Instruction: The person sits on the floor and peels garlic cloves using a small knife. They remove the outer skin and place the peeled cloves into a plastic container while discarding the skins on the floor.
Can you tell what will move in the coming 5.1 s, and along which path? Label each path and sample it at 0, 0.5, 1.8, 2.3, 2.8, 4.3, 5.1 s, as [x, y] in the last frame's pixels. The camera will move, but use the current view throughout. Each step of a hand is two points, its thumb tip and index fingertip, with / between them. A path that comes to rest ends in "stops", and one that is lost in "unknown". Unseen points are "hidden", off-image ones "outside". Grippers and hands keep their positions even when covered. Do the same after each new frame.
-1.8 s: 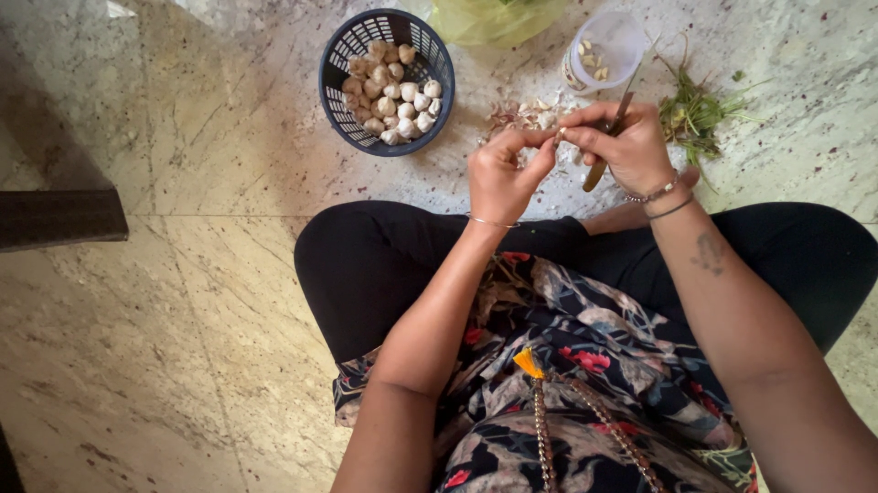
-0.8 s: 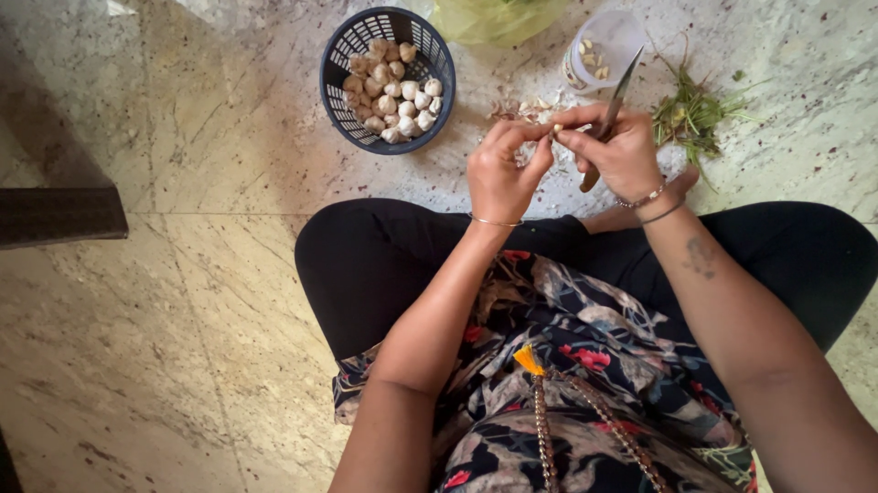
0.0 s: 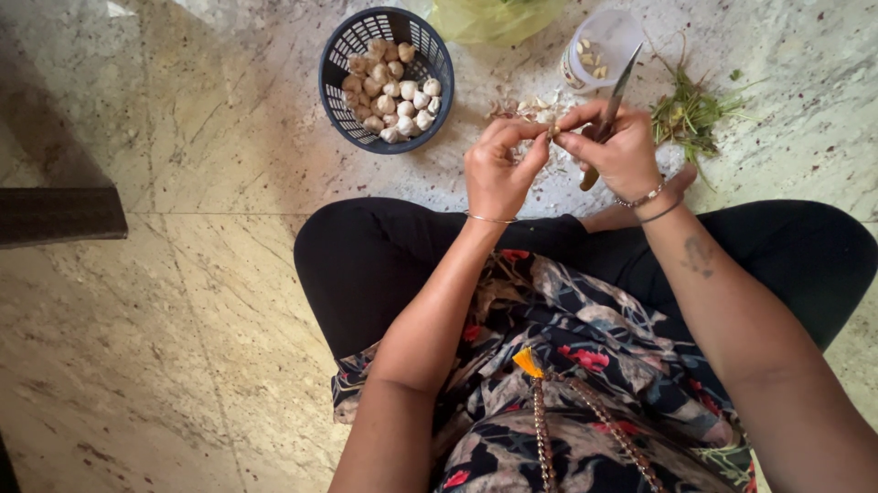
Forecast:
left hand: [546, 137]/[542, 126] [547, 139]/[543, 127] [551, 140]/[545, 130] [543, 141]/[538, 147] [542, 142]/[547, 128] [548, 138]/[548, 127] [547, 145]/[546, 136]

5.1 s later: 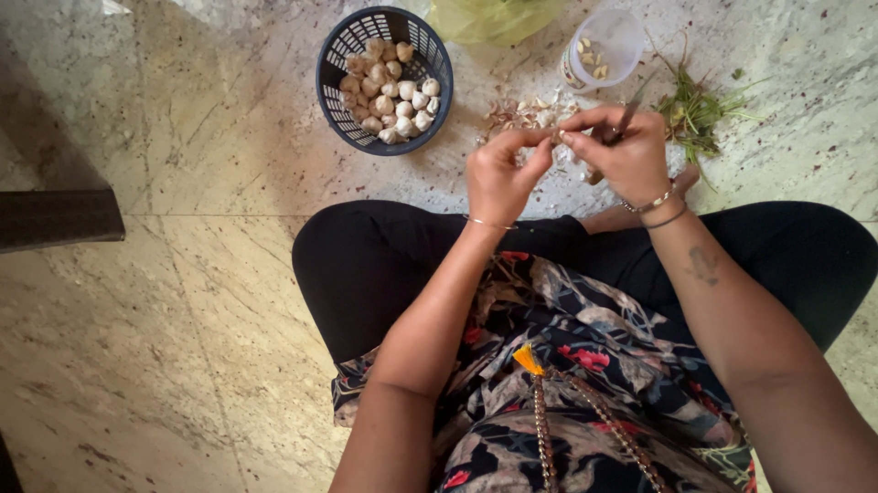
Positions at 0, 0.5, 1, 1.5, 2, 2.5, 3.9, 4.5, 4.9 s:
small knife with yellow handle: [616, 130] [615, 129] [618, 129] [613, 136] [661, 90] [578, 140] [601, 124] [573, 126] [572, 130]
small garlic clove: [558, 136] [556, 133] [558, 133] [571, 129] [603, 82] hidden hidden hidden hidden
small garlic clove: hidden hidden hidden hidden hidden [528, 166] [543, 126] [552, 138] [553, 141]
left hand: [547, 144]/[545, 135] [546, 141]/[547, 128] [546, 142]/[550, 126] [545, 138]/[545, 147] [525, 130]/[534, 129] [477, 117]/[533, 99] [533, 137]/[535, 121] [543, 141]/[546, 125] [546, 144]/[548, 130]
right hand: [568, 134]/[567, 125] [566, 139]/[567, 125] [569, 134]/[572, 120] [585, 127]/[587, 119] [615, 82]/[619, 78] [543, 154]/[549, 137] [554, 140]/[562, 122] [567, 146]/[560, 94] [565, 154]/[559, 103]

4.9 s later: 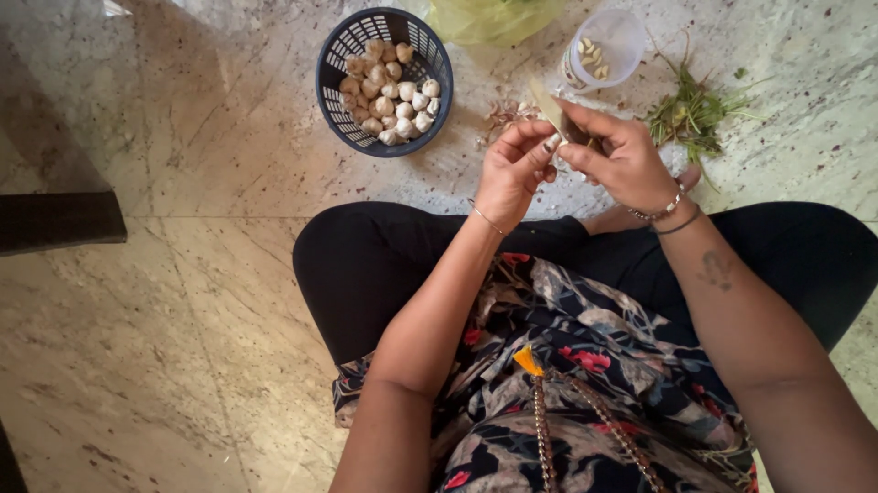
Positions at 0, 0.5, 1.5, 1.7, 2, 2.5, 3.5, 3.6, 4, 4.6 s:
small knife with yellow handle: [572, 130] [566, 134] [548, 158] [566, 141] [579, 122] [580, 124] [599, 128] [600, 127] [600, 129] [600, 121]
left hand: [546, 144]/[548, 131] [547, 147]/[547, 137] [555, 166]/[568, 145] [553, 155]/[563, 141] [555, 150]/[564, 123] [545, 136]/[556, 126] [543, 138]/[552, 128] [545, 139]/[556, 124] [552, 137]/[557, 128] [547, 139]/[549, 128]
right hand: [565, 154]/[559, 103] [563, 155]/[554, 111] [558, 170]/[543, 134] [565, 160]/[553, 117] [572, 139]/[569, 94] [576, 141]/[571, 106] [565, 139]/[570, 131] [567, 137]/[575, 131] [566, 137]/[570, 124] [572, 129]/[567, 121]

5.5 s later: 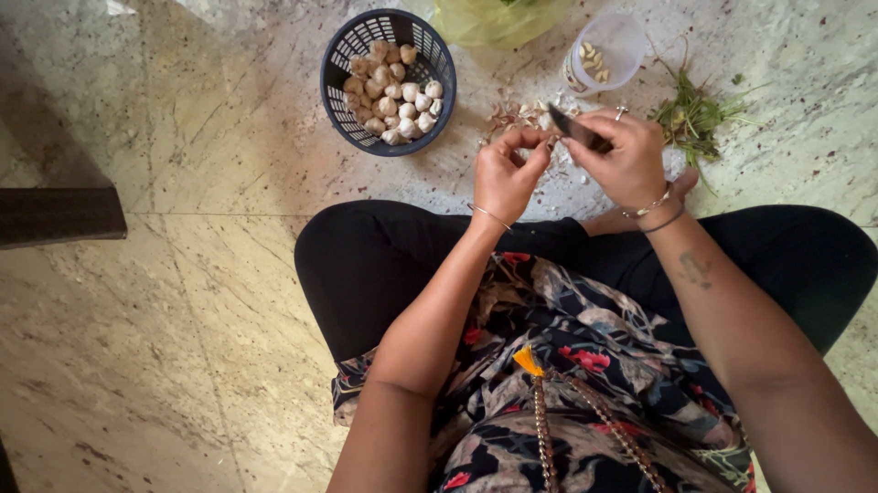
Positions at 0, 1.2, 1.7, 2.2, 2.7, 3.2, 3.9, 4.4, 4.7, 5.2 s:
small knife with yellow handle: [590, 138] [596, 128] [601, 128] [596, 125] [600, 138] [604, 129] [599, 139] [602, 139] [616, 128] [615, 124]
left hand: [545, 146]/[547, 138] [548, 141]/[549, 131] [548, 145]/[545, 138] [546, 144]/[547, 136] [545, 145]/[544, 139] [547, 144]/[551, 141] [543, 137]/[544, 142] [534, 133]/[534, 137] [529, 132]/[531, 117] [558, 144]/[560, 131]
right hand: [568, 141]/[570, 125] [570, 139]/[569, 128] [566, 141]/[569, 134] [567, 137]/[568, 128] [566, 138]/[568, 133] [572, 135]/[576, 123] [568, 138]/[563, 135] [570, 142]/[567, 135] [577, 133]/[582, 112] [574, 134]/[581, 110]

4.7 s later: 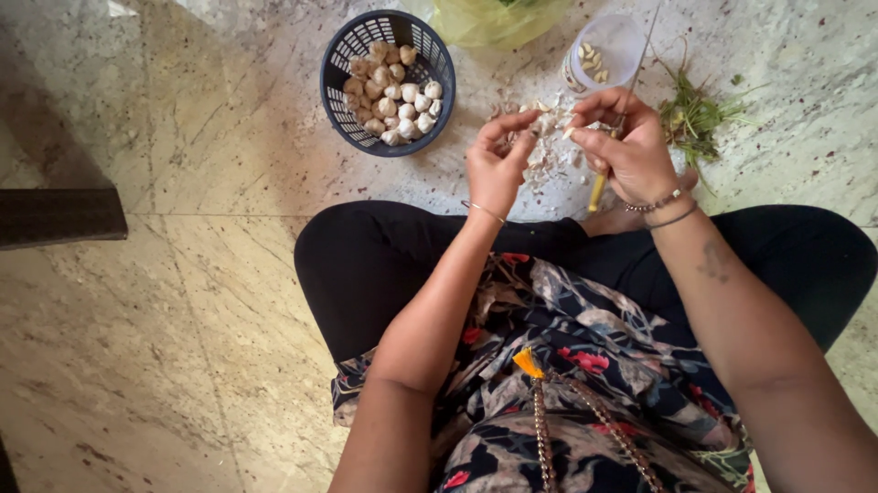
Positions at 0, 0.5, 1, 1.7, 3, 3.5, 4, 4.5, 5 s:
small knife with yellow handle: [617, 129] [617, 124] [630, 111] [549, 143] [606, 163] [597, 155] [602, 154] [599, 147] [562, 130]
small garlic clove: [569, 133] [569, 131] [588, 109] hidden hidden hidden hidden hidden hidden
small garlic clove: hidden hidden hidden hidden [564, 153] [567, 159] [558, 138] [557, 142] [544, 139]
left hand: [531, 132]/[533, 117] [560, 144]/[561, 131] [520, 126]/[519, 116] [509, 120]/[504, 124] [557, 152]/[556, 146] [563, 156]/[547, 144] [549, 146]/[554, 123] [550, 142]/[554, 138] [534, 137]/[539, 129]
right hand: [579, 133]/[583, 112] [575, 134]/[583, 111] [595, 106]/[595, 99] [534, 167]/[540, 153] [574, 150]/[576, 143] [559, 150]/[562, 142] [577, 133]/[571, 126] [571, 144]/[568, 134] [568, 141]/[553, 104]

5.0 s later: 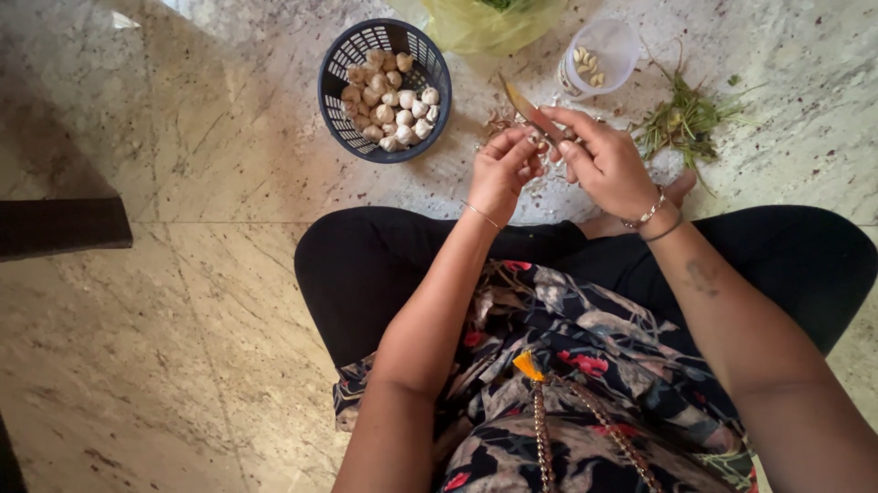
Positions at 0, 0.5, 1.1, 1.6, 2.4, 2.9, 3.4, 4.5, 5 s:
small knife with yellow handle: [556, 134] [561, 150] [555, 157] [554, 159] [562, 159] [591, 129] [608, 127] [589, 130] [586, 133]
small garlic clove: [539, 142] [543, 161] [544, 164] [544, 164] [537, 139] [547, 138] [565, 135] [554, 142] [554, 141]
left hand: [529, 141]/[535, 133] [540, 148]/[543, 150] [544, 154]/[547, 155] [542, 156]/[541, 157] [531, 137]/[532, 137] [538, 143]/[543, 138] [553, 144]/[556, 132] [543, 150]/[544, 145] [545, 146]/[546, 136]
right hand: [562, 145]/[546, 108] [551, 167]/[538, 125] [550, 171]/[536, 138] [551, 169]/[536, 138] [551, 162]/[560, 150] [559, 155]/[567, 134] [568, 140]/[574, 128] [562, 144]/[561, 134] [564, 142]/[564, 135]

